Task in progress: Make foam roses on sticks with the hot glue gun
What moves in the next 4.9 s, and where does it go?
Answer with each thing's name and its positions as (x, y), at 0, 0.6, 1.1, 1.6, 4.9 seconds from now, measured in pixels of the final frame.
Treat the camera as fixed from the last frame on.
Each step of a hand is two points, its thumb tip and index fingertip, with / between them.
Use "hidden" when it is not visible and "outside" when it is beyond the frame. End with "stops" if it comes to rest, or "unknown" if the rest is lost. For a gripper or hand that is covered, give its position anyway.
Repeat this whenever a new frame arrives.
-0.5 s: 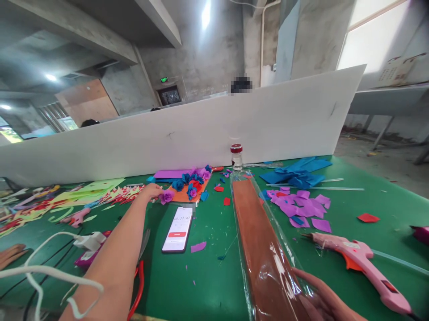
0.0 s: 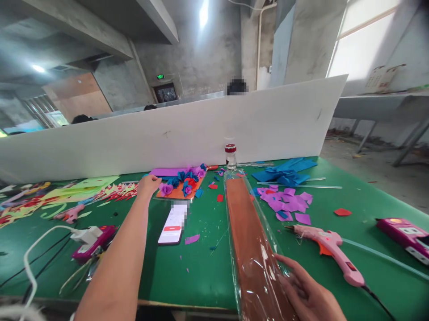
orange-brown folded crepe paper strip: (249, 250) (252, 252) (252, 252) (261, 262) (233, 238)
clear plastic sleeve: (252, 250) (254, 252) (254, 251) (264, 262) (236, 237)
left hand: (162, 180)/(161, 184) (200, 202)/(206, 193) (189, 208)/(194, 203) (229, 229)/(227, 242) (163, 158)/(163, 154)
right hand: (283, 276)/(274, 259) (278, 274)/(271, 255) (276, 274)/(272, 254) (298, 278)/(286, 248) (258, 260)/(253, 261)

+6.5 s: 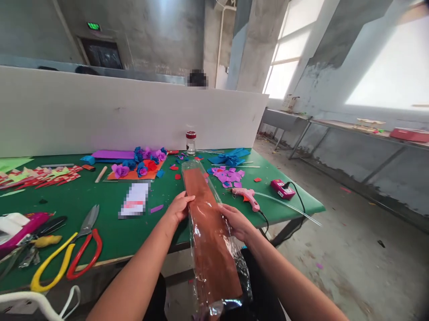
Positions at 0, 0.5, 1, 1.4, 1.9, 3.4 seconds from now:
orange-brown folded crepe paper strip: (208, 225) (212, 226) (215, 219) (213, 215) (214, 217) (176, 189)
clear plastic sleeve: (210, 225) (214, 226) (217, 216) (216, 209) (216, 210) (170, 182)
left hand: (198, 196)/(196, 190) (198, 193)/(193, 184) (201, 190)/(198, 186) (214, 202)/(217, 195) (218, 208)/(222, 200) (160, 179)/(158, 173)
right hand: (215, 206)/(213, 208) (238, 263)/(227, 257) (255, 256)/(255, 258) (229, 125)/(220, 127) (235, 147)/(227, 147) (255, 237)/(253, 240)

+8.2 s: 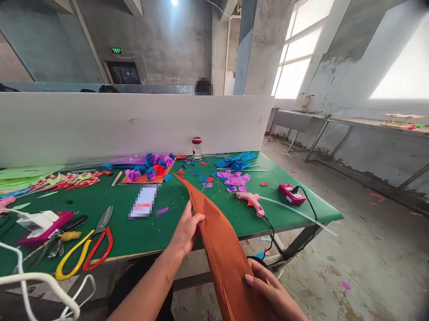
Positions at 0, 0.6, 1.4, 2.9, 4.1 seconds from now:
orange-brown folded crepe paper strip: (218, 239) (207, 197) (179, 191) (194, 207) (194, 207)
left hand: (207, 215)/(202, 196) (198, 193)/(191, 187) (164, 206)/(164, 192) (195, 238)/(203, 242) (181, 202)/(182, 201)
right hand: (248, 274)/(243, 273) (216, 212)/(218, 209) (202, 202)/(201, 195) (222, 290)/(221, 319) (258, 205)/(261, 208)

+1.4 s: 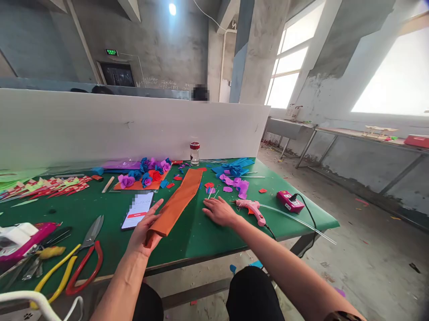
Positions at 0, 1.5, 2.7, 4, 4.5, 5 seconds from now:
orange-brown folded crepe paper strip: (180, 200) (197, 217) stops
left hand: (163, 216)/(162, 200) (199, 251)/(207, 256) (182, 211)/(183, 210) (186, 215)/(187, 216) (186, 217)/(188, 219) (185, 217)/(188, 220)
right hand: (202, 210)/(201, 203) (236, 314)/outside (260, 213)/(263, 217) (278, 185)/(279, 192) (245, 177)/(248, 183) (238, 179)/(237, 179)

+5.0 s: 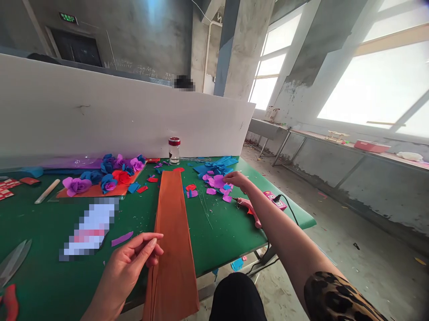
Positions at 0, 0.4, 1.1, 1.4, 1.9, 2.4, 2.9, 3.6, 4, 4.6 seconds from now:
orange-brown folded crepe paper strip: (172, 235) (172, 235) (172, 235) (172, 235) (172, 235) (172, 235) (176, 239) (174, 246) (173, 244) (171, 248)
purple petal: hidden hidden hidden hidden (180, 285) (134, 294) outside outside outside outside
left hand: (158, 240)/(162, 240) (159, 240)/(163, 240) (165, 235)/(168, 235) (162, 241)/(166, 233) (180, 303)/(176, 279) (137, 311)/(128, 307) outside outside outside outside
right hand: (224, 182)/(222, 182) (222, 183)/(220, 183) (218, 188)/(215, 190) (198, 216)/(196, 214) (180, 295)/(174, 275) (205, 288)/(210, 287) (192, 307)/(197, 310) (206, 306)/outside (192, 318)/outside outside

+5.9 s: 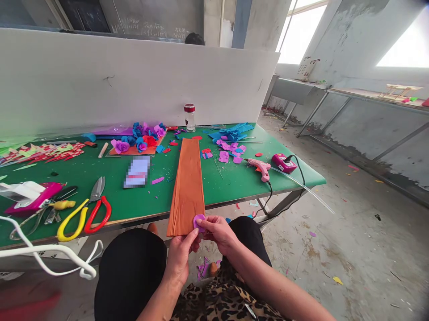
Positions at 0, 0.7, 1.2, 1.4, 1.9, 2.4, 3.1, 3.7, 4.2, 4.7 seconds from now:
left hand: (200, 229)/(199, 234) (189, 231)/(189, 233) (195, 226)/(192, 235) (194, 226)/(192, 235) (193, 230)/(186, 244) (199, 229)/(200, 233) (200, 228)/(198, 238) (196, 238)/(196, 242) (197, 230)/(195, 241) (151, 225)/(156, 232)

